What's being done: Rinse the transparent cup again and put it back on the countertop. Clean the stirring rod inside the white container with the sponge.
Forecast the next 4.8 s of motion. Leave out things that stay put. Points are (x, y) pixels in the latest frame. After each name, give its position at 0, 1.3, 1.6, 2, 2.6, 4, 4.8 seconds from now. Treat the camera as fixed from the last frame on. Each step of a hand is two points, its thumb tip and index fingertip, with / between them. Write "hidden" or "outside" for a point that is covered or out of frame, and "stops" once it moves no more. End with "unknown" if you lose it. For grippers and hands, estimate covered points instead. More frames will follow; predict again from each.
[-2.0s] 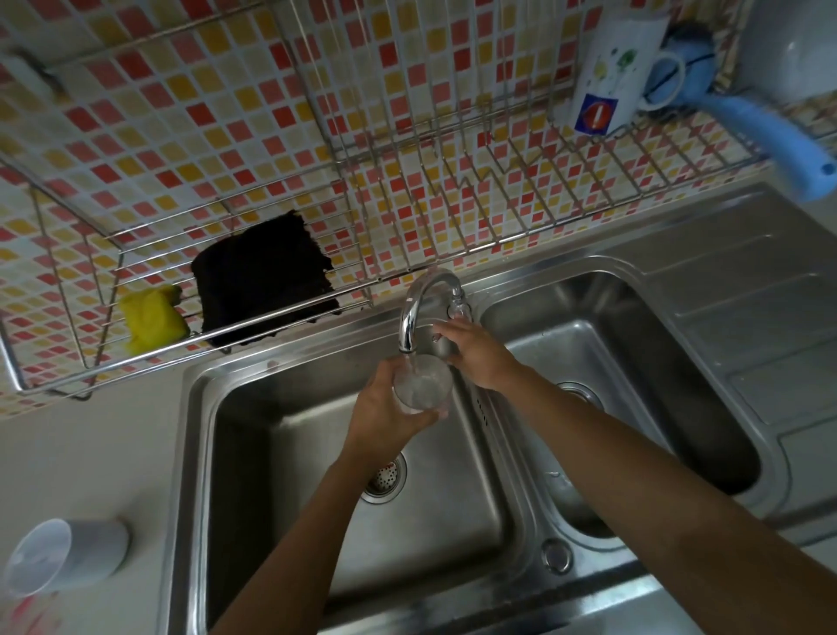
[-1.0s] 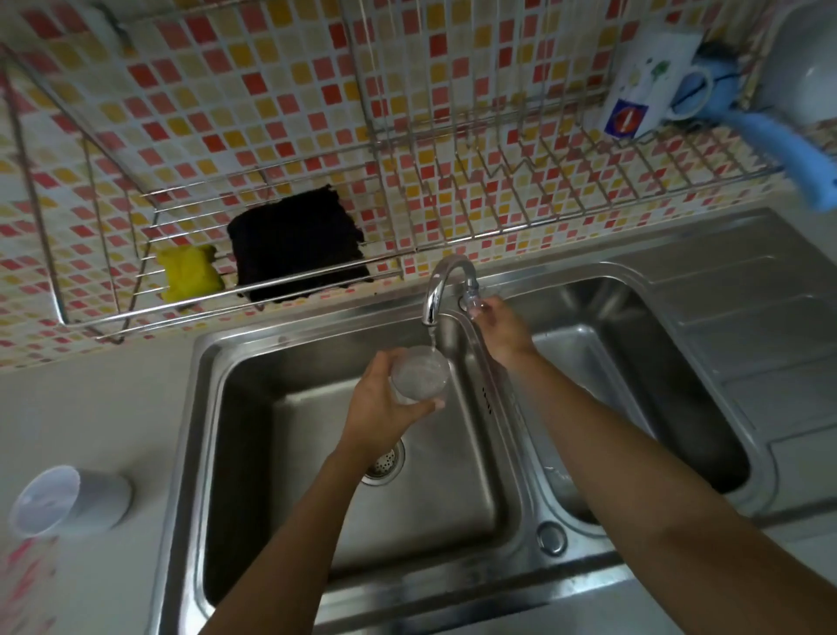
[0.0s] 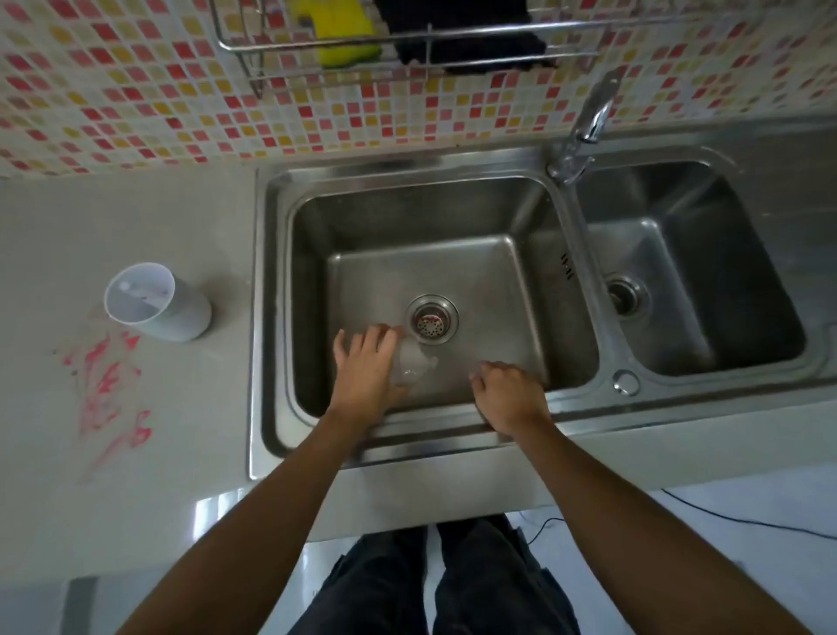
transparent cup: (409, 359) (353, 348) (283, 361) (183, 365) (176, 366) stops
white stirring rod: (139, 293) (139, 293) (139, 293) (139, 293) (139, 293) (153, 235) (320, 164)
left hand: (412, 386)/(401, 334) (368, 378)/(367, 325) (314, 377)/(250, 340) (216, 380)/(146, 359) (83, 296)/(88, 274) (122, 201)/(134, 200) (291, 186)/(288, 176)
right hand: (475, 371)/(482, 378) (472, 370)/(484, 355) (460, 370)/(460, 365) (367, 349)/(364, 339) (168, 298)/(175, 249) outside (334, 45)/outside

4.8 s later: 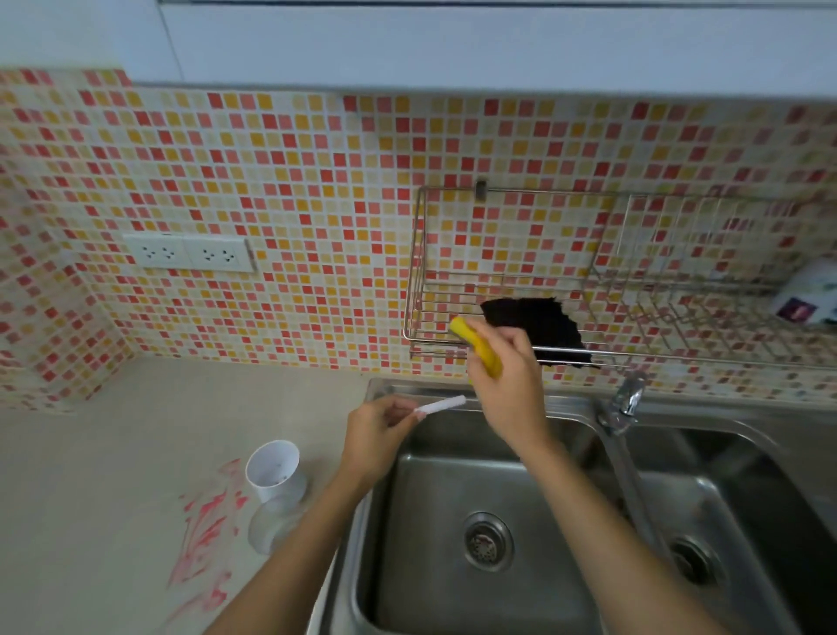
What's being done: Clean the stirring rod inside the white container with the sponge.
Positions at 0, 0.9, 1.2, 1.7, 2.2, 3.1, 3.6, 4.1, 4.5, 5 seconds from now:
white stirring rod: (441, 405) (498, 415) (502, 416) (512, 431) (507, 412) (508, 415) (529, 427) (538, 412) (540, 429) (520, 429)
yellow sponge: (476, 344) (522, 430) (519, 435) (526, 428) (529, 410) (525, 415) (541, 422) (559, 408) (552, 434) (538, 424)
left hand: (419, 414)/(418, 408) (504, 415)/(498, 413) (497, 418)/(495, 419) (510, 440)/(507, 424) (507, 414)/(505, 408) (509, 415)/(507, 412) (522, 432)/(522, 417) (519, 404)/(529, 416) (522, 410)/(532, 429) (507, 431)/(509, 425)
right hand: (470, 355)/(472, 317) (520, 439)/(515, 400) (511, 445)/(511, 404) (526, 442)/(521, 416) (529, 430)/(523, 396) (528, 436)/(522, 400) (542, 437)/(534, 414) (554, 427)/(553, 391) (549, 450)/(548, 416) (537, 437)/(531, 408)

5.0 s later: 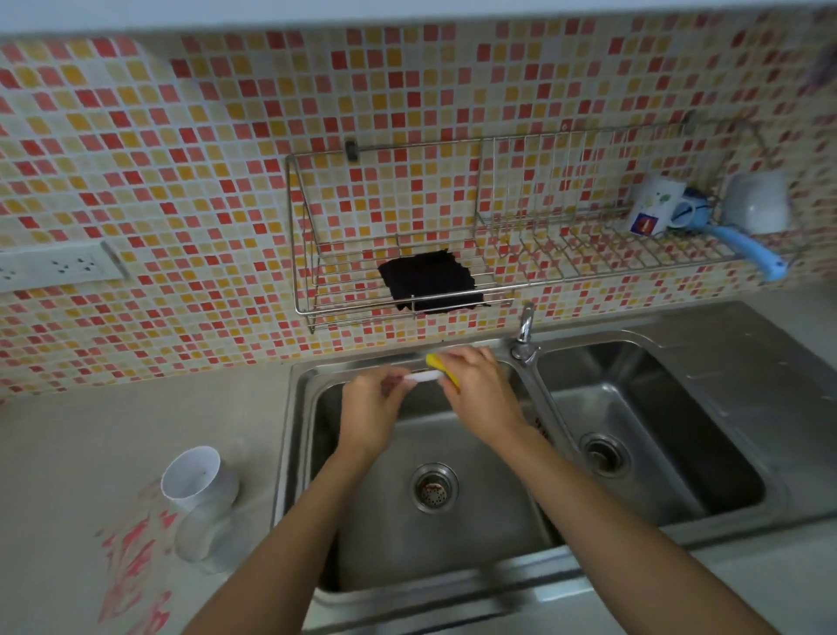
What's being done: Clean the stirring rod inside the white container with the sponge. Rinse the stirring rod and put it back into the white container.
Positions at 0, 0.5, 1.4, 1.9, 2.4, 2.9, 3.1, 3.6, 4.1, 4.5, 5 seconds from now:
white stirring rod: (424, 376) (369, 400) (432, 388) (510, 376) (527, 371) (522, 373) (514, 374) (445, 428) (442, 432) (451, 422) (441, 402)
yellow sponge: (442, 368) (379, 400) (453, 396) (539, 366) (529, 367) (559, 406) (557, 408) (518, 394) (524, 393) (532, 379) (548, 363)
left hand: (413, 380)/(414, 374) (371, 395)/(378, 397) (420, 381)/(423, 382) (496, 370)/(492, 365) (521, 363)/(521, 357) (520, 365)/(522, 353) (508, 366)/(509, 356) (434, 418)/(430, 413) (430, 422)/(426, 417) (440, 412)/(437, 407) (435, 398)/(429, 392)
right hand: (443, 379)/(434, 355) (382, 420)/(378, 380) (457, 408)/(444, 375) (538, 374)/(543, 344) (520, 371)/(523, 341) (561, 400)/(564, 376) (557, 398)/(554, 380) (506, 376)/(499, 374) (510, 371)/(504, 378) (521, 357)/(515, 363) (542, 360)/(537, 367)

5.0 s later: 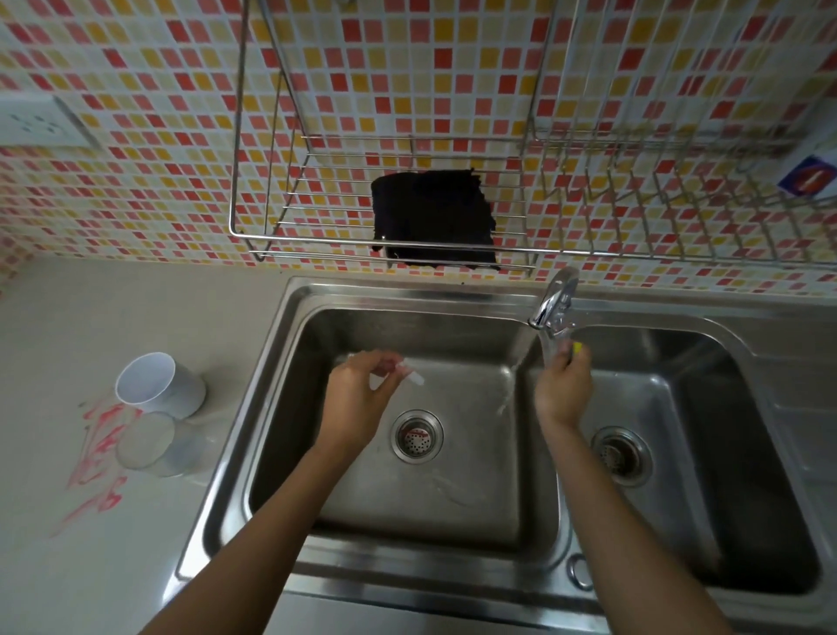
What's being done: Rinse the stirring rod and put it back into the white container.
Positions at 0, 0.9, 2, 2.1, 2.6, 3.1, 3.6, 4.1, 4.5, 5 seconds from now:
transparent cup: (158, 445) (158, 445) (158, 445) (158, 445) (158, 445) (158, 445) (144, 423) (140, 419) (131, 435) hidden
white container: (160, 386) (160, 386) (160, 386) (160, 386) (154, 382) (191, 367) (182, 378) (110, 395) (127, 402) (133, 401)
white stirring rod: (411, 374) (336, 390) (88, 370) (104, 375) (141, 379) hidden hidden hidden hidden hidden
yellow sponge: (574, 351) (384, 305) (323, 219) stops
left hand: (404, 369)/(400, 359) (327, 380)/(325, 372) (85, 366)/(90, 362) (102, 369)/(106, 368) (137, 370)/(147, 366) (117, 474)/(127, 416) (146, 450)/(132, 411) (161, 432)/(150, 394) (151, 437)/(139, 382) (155, 420)/(140, 377)
right hand: (567, 347)/(560, 351) (364, 286)/(402, 241) (175, 373)/(179, 347) (158, 402)/(176, 362) (110, 415)/(136, 363) (159, 384)/(186, 340) (159, 412)/(189, 351) (108, 417)/(101, 338) (113, 377)/(121, 353) (148, 366)/(155, 368)

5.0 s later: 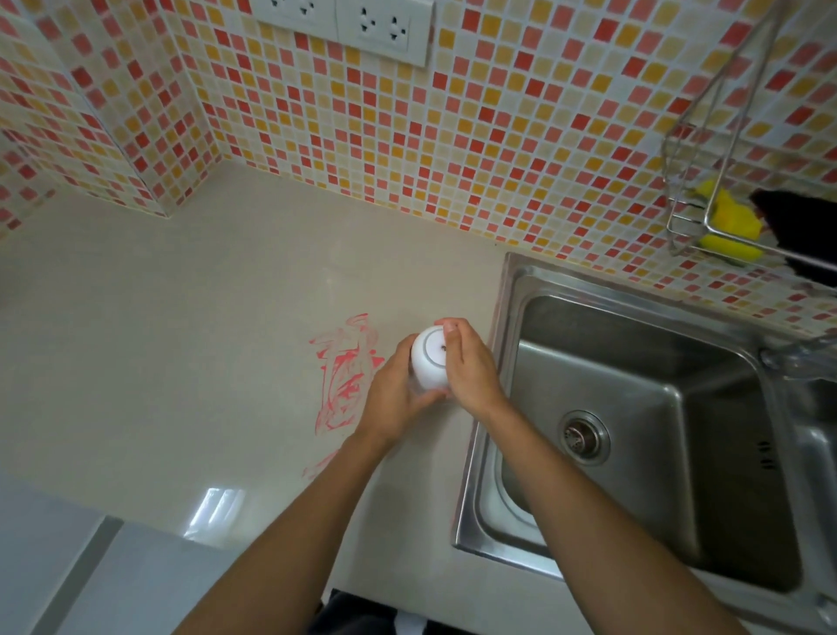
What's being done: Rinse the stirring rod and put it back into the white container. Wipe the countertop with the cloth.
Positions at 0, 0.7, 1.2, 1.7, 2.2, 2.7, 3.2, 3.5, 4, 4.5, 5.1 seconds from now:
white container: (433, 359) (451, 361) (451, 361) (451, 361) (451, 361) (438, 362) (331, 298) (241, 272) (206, 261) (227, 260) (254, 271)
black cloth: (800, 233) (800, 233) (800, 233) (802, 256) (742, 259) (451, 484) (373, 515) (380, 340) (355, 445) (354, 438) (403, 335)
left hand: (454, 384)/(430, 334) (443, 339)/(422, 274) (806, 259)/(803, 173) (790, 261)/(788, 176) (562, 346)/(530, 270) (451, 409)/(434, 337) (358, 340)/(315, 275) (283, 310)/(226, 251) (249, 297)/(190, 241) (266, 297)/(213, 238) (292, 306)/(239, 253)
right hand: (451, 325)/(438, 326) (567, 385)/(576, 347) (826, 210)/outside outside outside (419, 496)/(428, 479) (308, 510)/(311, 461) (331, 320)/(336, 298) (290, 418)/(298, 379) (302, 399)/(322, 363) (362, 311)/(380, 289)

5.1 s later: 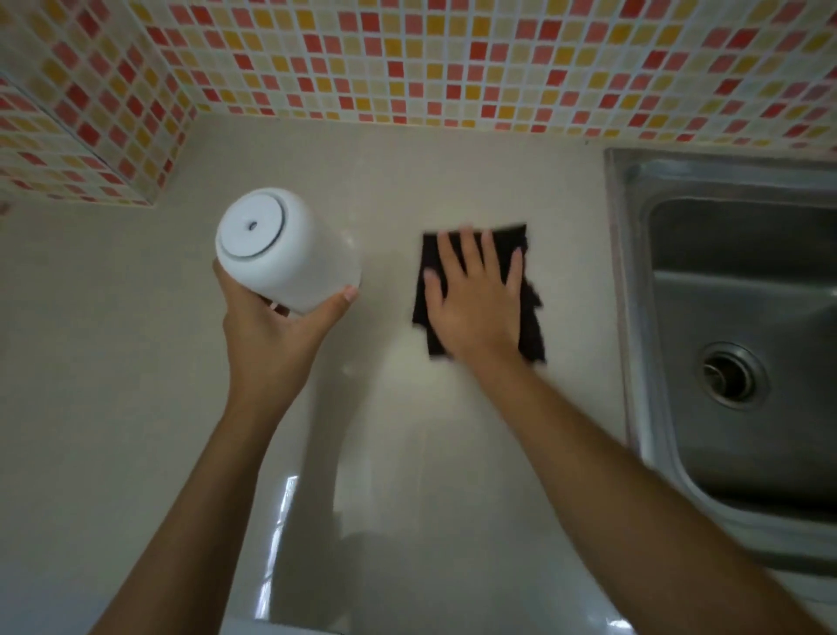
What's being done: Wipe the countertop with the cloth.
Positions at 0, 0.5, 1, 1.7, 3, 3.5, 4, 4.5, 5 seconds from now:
white container: (282, 250) (272, 216) (220, 197) (272, 183) (319, 197) (381, 223) (449, 281) (456, 293) (456, 293)
black cloth: (477, 293) (554, 273) (379, 463) (383, 370) (466, 433) (575, 213) (560, 468) (556, 477) (581, 461)
left hand: (349, 290)/(253, 227) (336, 263)/(241, 190) (297, 244)/(186, 172) (338, 238)/(246, 148) (369, 243)/(295, 169) (423, 272)/(360, 198) (486, 329)/(428, 247) (464, 376)/(425, 334) (542, 402)/(529, 397)
right hand: (435, 275)/(450, 239) (513, 244)/(531, 213) (315, 452)/(326, 396) (331, 354)/(336, 311) (407, 425)/(411, 366) (533, 199)/(544, 167) (505, 442)/(525, 385) (552, 434)/(573, 382) (630, 419)/(639, 417)

